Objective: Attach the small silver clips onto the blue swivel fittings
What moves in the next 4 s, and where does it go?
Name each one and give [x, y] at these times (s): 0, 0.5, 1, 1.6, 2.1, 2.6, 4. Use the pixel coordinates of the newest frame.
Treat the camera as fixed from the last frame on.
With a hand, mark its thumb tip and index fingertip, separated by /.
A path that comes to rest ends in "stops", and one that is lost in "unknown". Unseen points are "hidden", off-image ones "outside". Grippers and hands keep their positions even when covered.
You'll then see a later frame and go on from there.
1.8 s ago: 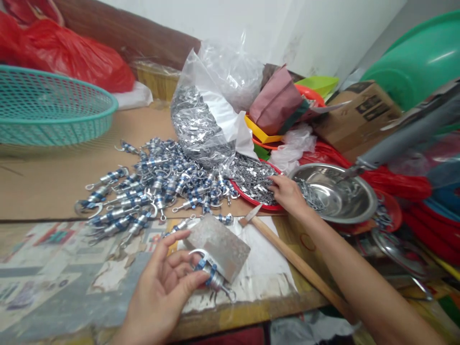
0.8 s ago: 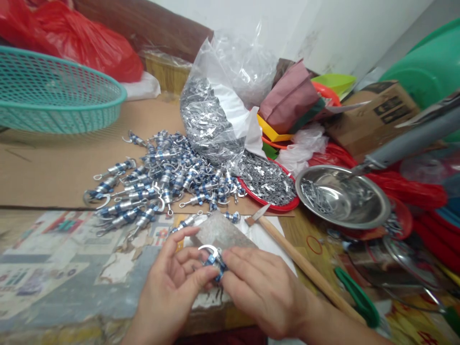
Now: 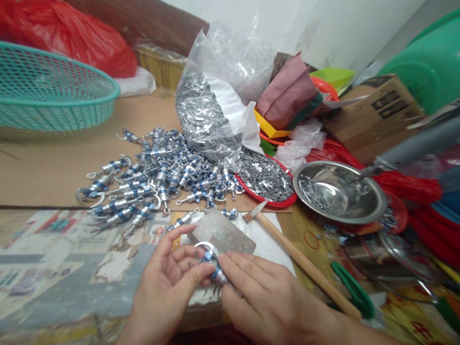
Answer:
wooden-handled hammer: [293, 252] [294, 241] [295, 254] [292, 244] [306, 261] stops
left hand: [215, 258]/[194, 228] [216, 257]/[194, 227] [214, 258]/[193, 227] [211, 260]/[208, 255] [212, 256]/[219, 258] [211, 258]/[218, 241] [219, 257]/[205, 228]
right hand: [242, 289]/[227, 284] [284, 252]/[279, 234] [293, 283]/[278, 252] [280, 254]/[274, 230] [264, 178]/[264, 174] [236, 248]/[218, 251] [262, 190]/[250, 187]

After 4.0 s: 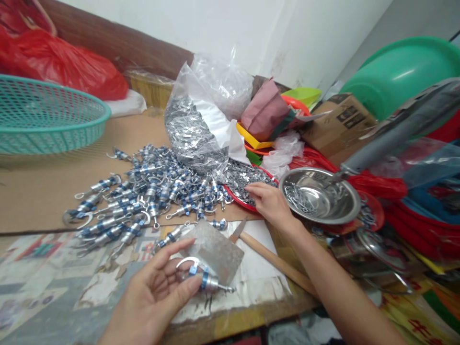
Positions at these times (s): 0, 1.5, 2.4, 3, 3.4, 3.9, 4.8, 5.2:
wooden-handled hammer: [279, 263] [267, 256] [265, 253] [279, 263] stops
blue swivel fitting with hook: [206, 278] [195, 278] [199, 281] [217, 272] [206, 263] [198, 273] [196, 285] [205, 281]
small silver clip: hidden hidden hidden hidden hidden [202, 267] [210, 274] hidden
left hand: [205, 268]/[194, 241] [200, 271]/[187, 234] [202, 271]/[195, 247] [205, 274]/[208, 276] [198, 273]/[204, 250] [199, 271]/[212, 264] [195, 279]/[201, 276] [204, 277]/[189, 243]
right hand: [249, 199]/[237, 198] [264, 256]/[262, 243] [265, 263]/[255, 238] [247, 185]/[247, 186] [228, 231]/[219, 231] [217, 265]/[206, 253] [215, 294]/[196, 290] [254, 203]/[243, 203]

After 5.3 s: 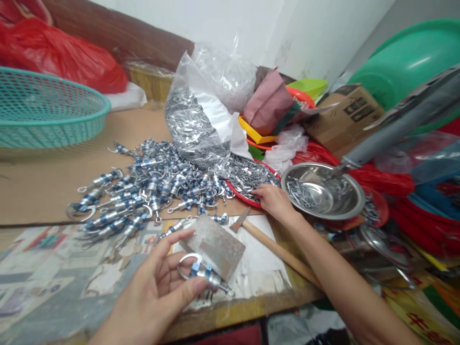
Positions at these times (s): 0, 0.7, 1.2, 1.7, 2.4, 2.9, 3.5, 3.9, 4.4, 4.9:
wooden-handled hammer: [279, 251] [279, 251] [279, 251] [262, 249] [266, 228] [284, 250] stops
blue swivel fitting with hook: [207, 274] [196, 265] [196, 269] [199, 271] [63, 281] outside outside outside hidden hidden
blue swivel fitting with hook: hidden hidden hidden hidden hidden [94, 227] [209, 255] [205, 257] [210, 267] [208, 273]
small silver clip: hidden hidden hidden hidden hidden hidden [213, 231] [201, 255] [220, 263] [215, 270]
right hand: [259, 195]/[249, 196] [200, 265]/[193, 258] [248, 248]/[228, 239] [277, 267]/[264, 241] [270, 241]/[266, 225] [252, 192]/[252, 190] [223, 221]/[218, 223] [211, 251]/[204, 263] [228, 277]/[213, 277] [223, 291]/[213, 288]

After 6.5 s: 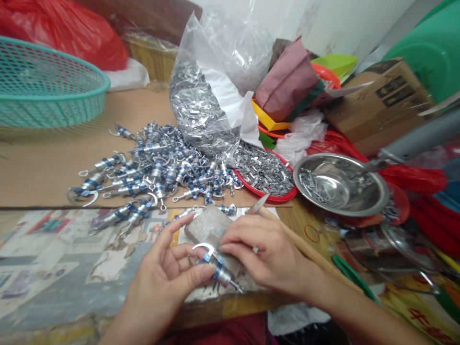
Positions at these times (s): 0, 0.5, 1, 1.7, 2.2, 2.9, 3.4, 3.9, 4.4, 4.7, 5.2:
wooden-handled hammer: [302, 245] [302, 245] [279, 226] [266, 269] [276, 240] [305, 264] stops
blue swivel fitting with hook: [218, 269] [215, 267] [218, 268] [218, 273] [220, 270] [221, 265] [214, 261] [218, 259] [214, 265] [213, 268] [211, 264]
left hand: [218, 263]/[191, 217] [217, 264]/[193, 218] [216, 262]/[190, 218] [219, 263]/[188, 217] [211, 264]/[213, 267] [209, 261]/[222, 257] [206, 261]/[220, 250] [209, 260]/[218, 266] [213, 260]/[209, 236] [212, 259]/[203, 233] [208, 255]/[192, 227]
right hand: [229, 239]/[223, 248] [229, 268]/[213, 276] [275, 234]/[270, 221] [297, 286]/[263, 264] [276, 224]/[269, 221] [265, 181]/[260, 185] [225, 257]/[212, 266] [233, 277]/[218, 275] [249, 212]/[239, 211] [271, 181]/[262, 178] [210, 251]/[212, 258]

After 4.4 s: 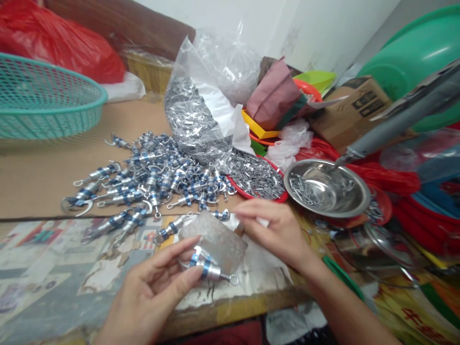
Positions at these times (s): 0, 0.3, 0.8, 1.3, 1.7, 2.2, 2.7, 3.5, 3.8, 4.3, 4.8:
wooden-handled hammer: [241, 227] [241, 227] [241, 227] [241, 227] [241, 227] [241, 227] [241, 227] [262, 248] [258, 252] [276, 252] [276, 252]
blue swivel fitting with hook: [206, 268] [206, 272] [204, 269] [207, 268] [198, 258] [201, 262] [206, 268] [206, 268] [208, 269] [212, 269] [212, 272]
left hand: [205, 263]/[202, 241] [205, 262]/[197, 238] [201, 259]/[186, 233] [199, 260]/[186, 233] [199, 260]/[185, 234] [200, 260]/[186, 232] [200, 262]/[187, 235] [201, 260]/[186, 233] [201, 259]/[185, 231] [200, 264]/[208, 264] [203, 267]/[213, 269]
right hand: [240, 216]/[231, 215] [263, 186]/[254, 183] [203, 256]/[205, 263] [222, 255]/[209, 265] [207, 275]/[203, 279] [198, 304]/[196, 293] [210, 249]/[209, 251] [277, 264]/[264, 241] [277, 282]/[247, 255] [265, 213]/[258, 210] [259, 179]/[256, 176]

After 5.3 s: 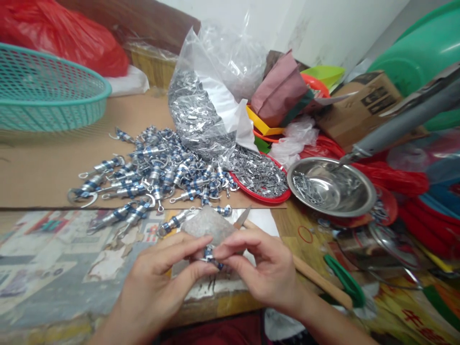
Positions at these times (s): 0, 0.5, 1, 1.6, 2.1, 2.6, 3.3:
wooden-handled hammer: [302, 268] [302, 268] [302, 268] [302, 268] [302, 268] [302, 268] [269, 242]
blue swivel fitting with hook: [213, 259] [210, 260] [208, 268] [211, 265] [209, 261] stops
small silver clip: [209, 252] [214, 256] [219, 259] hidden hidden hidden hidden
left hand: [212, 259]/[221, 245] [205, 250]/[208, 261] [202, 253]/[206, 264] [214, 257]/[195, 220] [208, 257]/[189, 219] stops
right hand: [227, 256]/[221, 251] [225, 284]/[212, 281] [229, 270]/[214, 272] [268, 192]/[255, 191] [249, 197]/[243, 196] [217, 258]/[204, 252] [263, 240]/[261, 229]

